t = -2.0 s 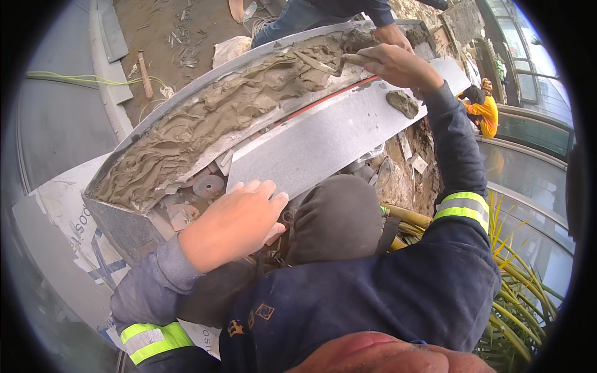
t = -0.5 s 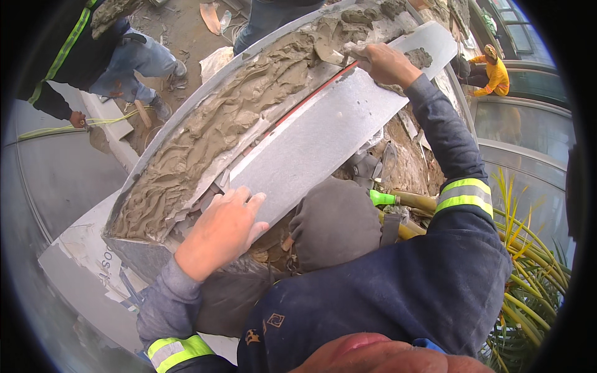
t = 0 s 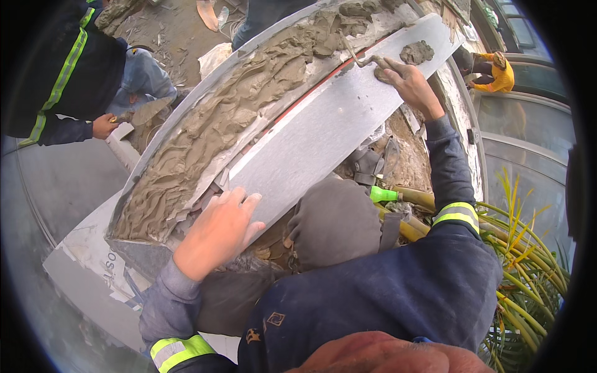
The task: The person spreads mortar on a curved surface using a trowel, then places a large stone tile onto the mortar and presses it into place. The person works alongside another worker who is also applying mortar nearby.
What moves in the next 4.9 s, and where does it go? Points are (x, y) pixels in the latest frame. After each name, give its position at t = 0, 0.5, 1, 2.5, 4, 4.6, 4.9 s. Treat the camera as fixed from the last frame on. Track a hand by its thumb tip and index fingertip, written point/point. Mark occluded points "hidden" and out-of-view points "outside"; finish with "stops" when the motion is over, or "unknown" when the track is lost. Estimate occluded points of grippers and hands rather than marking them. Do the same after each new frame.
mortar trowel with wooden handle: (359, 59) (336, 60) (376, 37) (372, 32) (302, 50) (319, 40) (280, 74)
left hand: (257, 227)/(256, 197) (259, 226)/(257, 195) (252, 231)/(251, 200) (256, 228)/(253, 197) (273, 228)/(268, 199) (278, 233)/(270, 212) (280, 235)/(271, 214)
right hand: (384, 70)/(381, 60) (367, 74)/(349, 60) (401, 50)/(384, 38) (383, 31)/(377, 27) (325, 33)/(339, 40) (337, 24)/(343, 37) (309, 50)/(310, 60)

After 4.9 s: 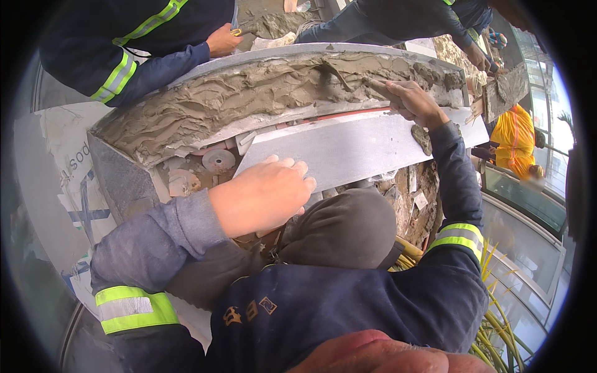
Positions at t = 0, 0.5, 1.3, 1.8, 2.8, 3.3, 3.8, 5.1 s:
mortar trowel with wooden handle: (353, 84) (303, 89) (425, 104) (437, 96) (432, 95) (433, 90) (444, 90) (452, 96)
left hand: (298, 212)/(299, 189) (305, 216)/(303, 199) (291, 206)/(307, 177) (285, 192)/(295, 165) (277, 195)/(287, 166) (280, 192)/(290, 164) unknown
right hand: (388, 82)/(380, 89) (333, 82)/(332, 84) (440, 115)/(436, 109) (443, 103)/(443, 103) (440, 102)/(437, 101) (442, 106)/(435, 91) (453, 102)/(453, 100) (461, 118)/(458, 100)

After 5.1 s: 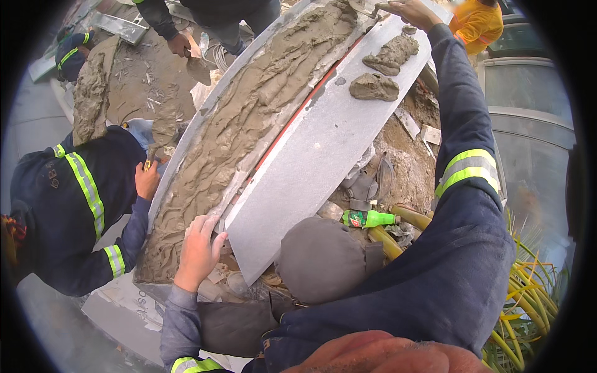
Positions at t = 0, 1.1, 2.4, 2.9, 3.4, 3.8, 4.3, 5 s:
mortar trowel with wooden handle: (369, 8) outside outside outside outside outside (375, 20) (377, 8)
left hand: (222, 235)/(215, 217) (190, 102)/(182, 104) (190, 108)/(185, 110) (190, 109)/(184, 111) (190, 109)/(184, 111) (189, 107)/(184, 109) stops
right hand: (400, 20)/(378, 7) outside outside outside outside (391, 0)/outside (384, 23)/(389, 29) (399, 10)/(396, 8)

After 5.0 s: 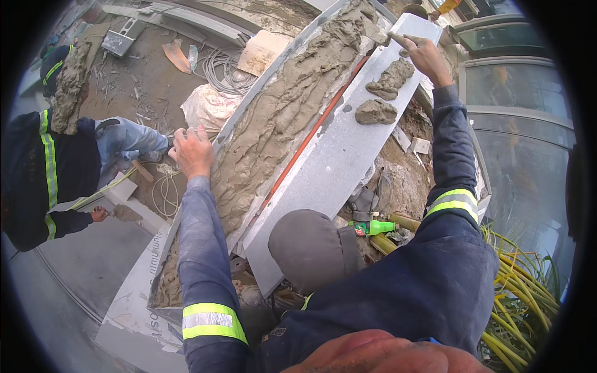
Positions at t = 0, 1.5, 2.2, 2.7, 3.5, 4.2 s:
mortar trowel with wooden handle: (382, 36) (376, 43) (366, 53) (362, 63) (444, 114) (407, 115)
right hand: (404, 40)/(399, 36) (387, 48)/(384, 44) (385, 48)/(383, 48) (396, 88)/(387, 83) (424, 125)/(423, 120) (422, 121)/(415, 128)

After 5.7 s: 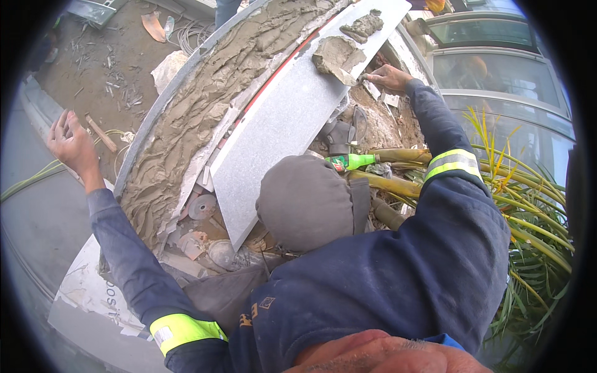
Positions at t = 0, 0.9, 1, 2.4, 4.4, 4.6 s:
mortar trowel with wooden handle: (349, 76) (334, 101) (339, 84) (307, 102) (315, 126) (303, 136)
left hand: (70, 113)/(66, 110) (76, 101)/(74, 100) (78, 98)/(75, 96) (63, 122)/(61, 119) (56, 140)/(55, 127) (131, 206)/(133, 192)
right hand: (365, 77)/(377, 88) (350, 95)/(361, 106) (358, 80)/(365, 91) (308, 126)/(313, 127) (337, 130)/(340, 129) (323, 149)/(328, 149)

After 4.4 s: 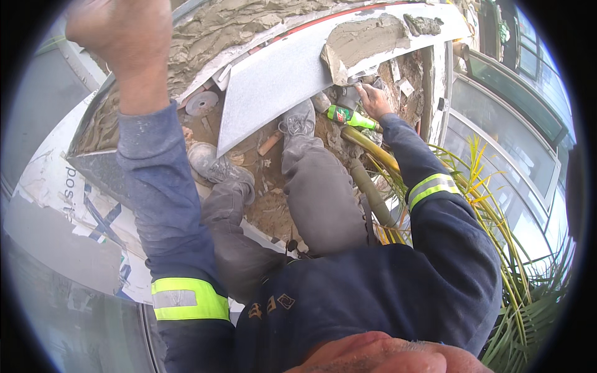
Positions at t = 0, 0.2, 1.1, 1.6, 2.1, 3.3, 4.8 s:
mortar trowel with wooden handle: (340, 75) (326, 78) (334, 62) (324, 81) (406, 48) (334, 76) (326, 84)
right hand: (358, 88)/(359, 88) (338, 96)/(341, 98) (333, 76)/(329, 85) (336, 100)/(341, 104) (418, 56)/(412, 59) (356, 87)/(359, 83) (338, 101)/(340, 103)

